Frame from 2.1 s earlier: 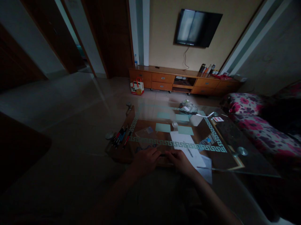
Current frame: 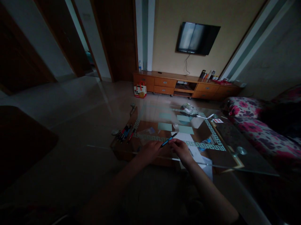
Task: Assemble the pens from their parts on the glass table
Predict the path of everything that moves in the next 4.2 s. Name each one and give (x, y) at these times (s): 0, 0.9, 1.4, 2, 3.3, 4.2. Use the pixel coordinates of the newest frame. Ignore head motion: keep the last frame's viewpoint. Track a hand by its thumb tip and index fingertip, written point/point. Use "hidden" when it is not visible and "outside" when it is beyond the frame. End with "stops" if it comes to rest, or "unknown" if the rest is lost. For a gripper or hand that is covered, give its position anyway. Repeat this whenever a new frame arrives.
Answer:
blue and black pen: (168, 140) (199, 142) (198, 144) (197, 142) (200, 149) (200, 149)
left hand: (162, 149)/(165, 145) (141, 136)/(140, 134) (133, 136)/(132, 134) (132, 136)/(132, 136) (160, 143)/(161, 143) (161, 144)/(160, 143)
right hand: (170, 141)/(169, 142) (201, 147)/(200, 145) (200, 148)/(199, 147) (197, 142)/(199, 139) (172, 137)/(171, 143) (167, 139)/(168, 146)

